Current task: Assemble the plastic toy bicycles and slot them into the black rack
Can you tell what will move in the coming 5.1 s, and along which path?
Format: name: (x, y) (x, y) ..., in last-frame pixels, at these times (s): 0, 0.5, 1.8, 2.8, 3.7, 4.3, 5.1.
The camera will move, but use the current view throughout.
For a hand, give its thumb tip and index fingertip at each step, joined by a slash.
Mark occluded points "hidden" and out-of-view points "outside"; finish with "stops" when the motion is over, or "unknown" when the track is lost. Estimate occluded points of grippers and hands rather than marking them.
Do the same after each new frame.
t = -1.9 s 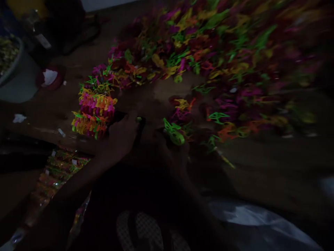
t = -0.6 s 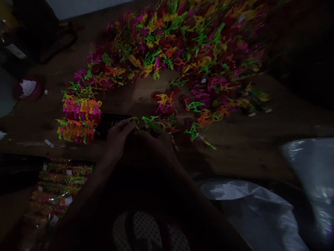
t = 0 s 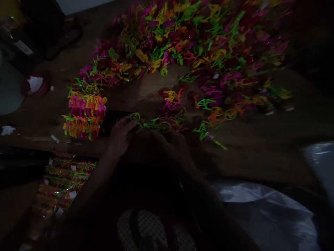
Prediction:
green toy bicycle: (151, 125) (152, 125) (156, 124) (160, 125) (157, 125) (158, 126) (164, 127)
left hand: (140, 120)/(137, 117) (142, 123)/(140, 117) (144, 123)/(143, 120) (151, 125)/(144, 112) (148, 126)/(144, 113) (151, 127)/(147, 115) (154, 126)/(148, 119)
right hand: (149, 132)/(148, 132) (151, 129)/(150, 132) (152, 127)/(151, 129) (153, 128)/(151, 132) (150, 125)/(147, 129) (151, 127)/(149, 129) (155, 127)/(153, 129)

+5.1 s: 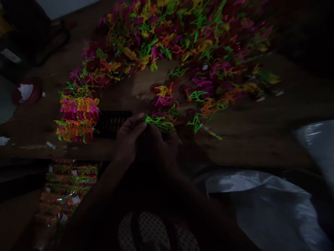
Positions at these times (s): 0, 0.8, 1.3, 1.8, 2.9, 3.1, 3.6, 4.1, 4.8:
green toy bicycle: (158, 123) (155, 124) (152, 124) (151, 124) (154, 122) (153, 122) (153, 123) (147, 123) (150, 122)
left hand: (147, 123)/(141, 116) (142, 120)/(138, 116) (138, 119)/(136, 117) (138, 119)/(136, 117) (150, 124)/(142, 114) (147, 124)/(145, 116) (148, 123)/(141, 112) (144, 124)/(137, 112) (147, 125)/(146, 124)
right hand: (149, 124)/(148, 126) (148, 124)/(147, 127) (145, 125)/(145, 130) (144, 126)/(144, 131) (149, 123)/(149, 123) (147, 125)/(147, 127) (147, 126)/(147, 127) (155, 126)/(157, 118) (152, 124)/(151, 119)

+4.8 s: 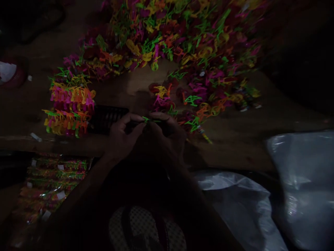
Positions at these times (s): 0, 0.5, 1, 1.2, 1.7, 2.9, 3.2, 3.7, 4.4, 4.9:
green toy bicycle: (148, 121) (147, 125) hidden hidden hidden (137, 130) (142, 129) (142, 128) (122, 127) (105, 124)
left hand: (145, 124)/(144, 123) (141, 130)/(145, 129) (142, 136)/(147, 136) (142, 139)/(147, 138) (136, 139)/(142, 137) (130, 125)/(129, 122) (135, 124)/(133, 123) (131, 121)/(131, 119) (55, 119)/(58, 97) (87, 112)/(97, 95)
right hand: (149, 123)/(149, 118) (147, 129)/(142, 125) (150, 135)/(144, 132) (148, 137)/(142, 134) (144, 138)/(136, 134) (138, 142)/(136, 140) (139, 141)/(138, 141) (134, 138)/(131, 133) (115, 135)/(117, 137) (101, 130)/(99, 132)

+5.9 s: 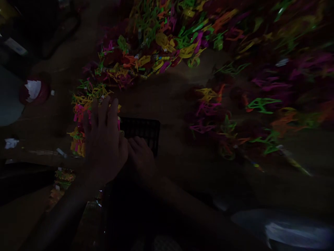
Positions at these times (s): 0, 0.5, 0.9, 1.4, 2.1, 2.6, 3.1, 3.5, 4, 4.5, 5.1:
green toy bicycle: (122, 140) (117, 141) (118, 141) (119, 140) (119, 140) (120, 139) hidden hidden hidden hidden (123, 153)
left hand: (119, 133)/(119, 100) (127, 133)/(125, 97) (124, 133)/(123, 97) (124, 133)/(122, 96) (123, 134)/(121, 96) (125, 135)/(122, 97) (116, 133)/(118, 97) (120, 123)/(113, 85) (122, 126)/(114, 87) (122, 127)/(113, 92) (131, 121)/(115, 86)
right hand: (121, 149)/(119, 150) (123, 148)/(117, 148) (123, 149)/(117, 151) (115, 120)/(116, 112) (117, 119)/(120, 109) (125, 131)/(123, 132) (117, 131)/(116, 132) (230, 144)/(215, 138) (212, 116)/(198, 113) (206, 125)/(195, 123) (228, 102)/(219, 103)

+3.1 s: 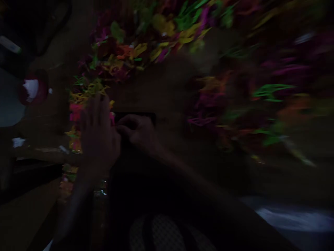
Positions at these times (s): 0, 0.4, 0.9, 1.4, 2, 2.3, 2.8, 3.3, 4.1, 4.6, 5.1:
green toy bicycle: hidden hidden hidden hidden (116, 151) (116, 152) (116, 150) (113, 136) (111, 144) stops
orange toy bicycle: hidden hidden hidden hidden (235, 72) (223, 78) (164, 116) (155, 133) (122, 109) (112, 111) (105, 108)
left hand: (109, 130)/(108, 96) (112, 121)/(101, 84) (115, 124)/(103, 85) (115, 125)/(103, 90) (121, 119)/(104, 85) (122, 118)/(111, 88) (119, 125)/(106, 95) (119, 127)/(113, 96) (104, 118)/(103, 91) (103, 104)/(109, 88) (118, 115)/(116, 87)
right hand: (111, 128)/(110, 130) (218, 136)/(205, 131) (203, 109)/(190, 106) (198, 118)/(188, 115) (220, 94)/(211, 95) (218, 99)/(213, 99) (165, 126)/(163, 125) (163, 136)/(161, 134) (122, 115)/(120, 115) (117, 115)/(114, 114) (117, 113)/(113, 110)

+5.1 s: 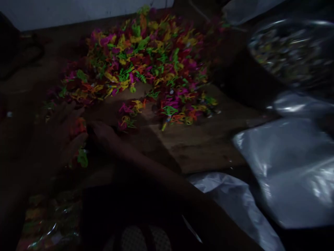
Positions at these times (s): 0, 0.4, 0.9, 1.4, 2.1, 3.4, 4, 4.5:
orange toy bicycle: (80, 127) (87, 130) (88, 133) (86, 131) (84, 127) stops
green toy bicycle: (170, 112) (171, 110) (137, 122) (148, 130) (168, 123) (168, 123) hidden hidden
small wrapped candy stick: hidden hidden hidden hidden hidden hidden (172, 113) (162, 112)
left hand: (90, 131)/(89, 111) (91, 131)/(91, 120) (92, 133)/(92, 121) (115, 137)/(109, 120) (128, 133)/(120, 121) (142, 104)/(145, 100) (141, 94)/(142, 91) (148, 104)/(146, 106)
right hand: (90, 131)/(87, 129) (161, 121)/(169, 123) (147, 133)/(141, 129) (147, 143)/(145, 139) (142, 130)/(139, 121) (212, 115)/(211, 111) (168, 115)/(162, 114) (163, 115)/(155, 115)

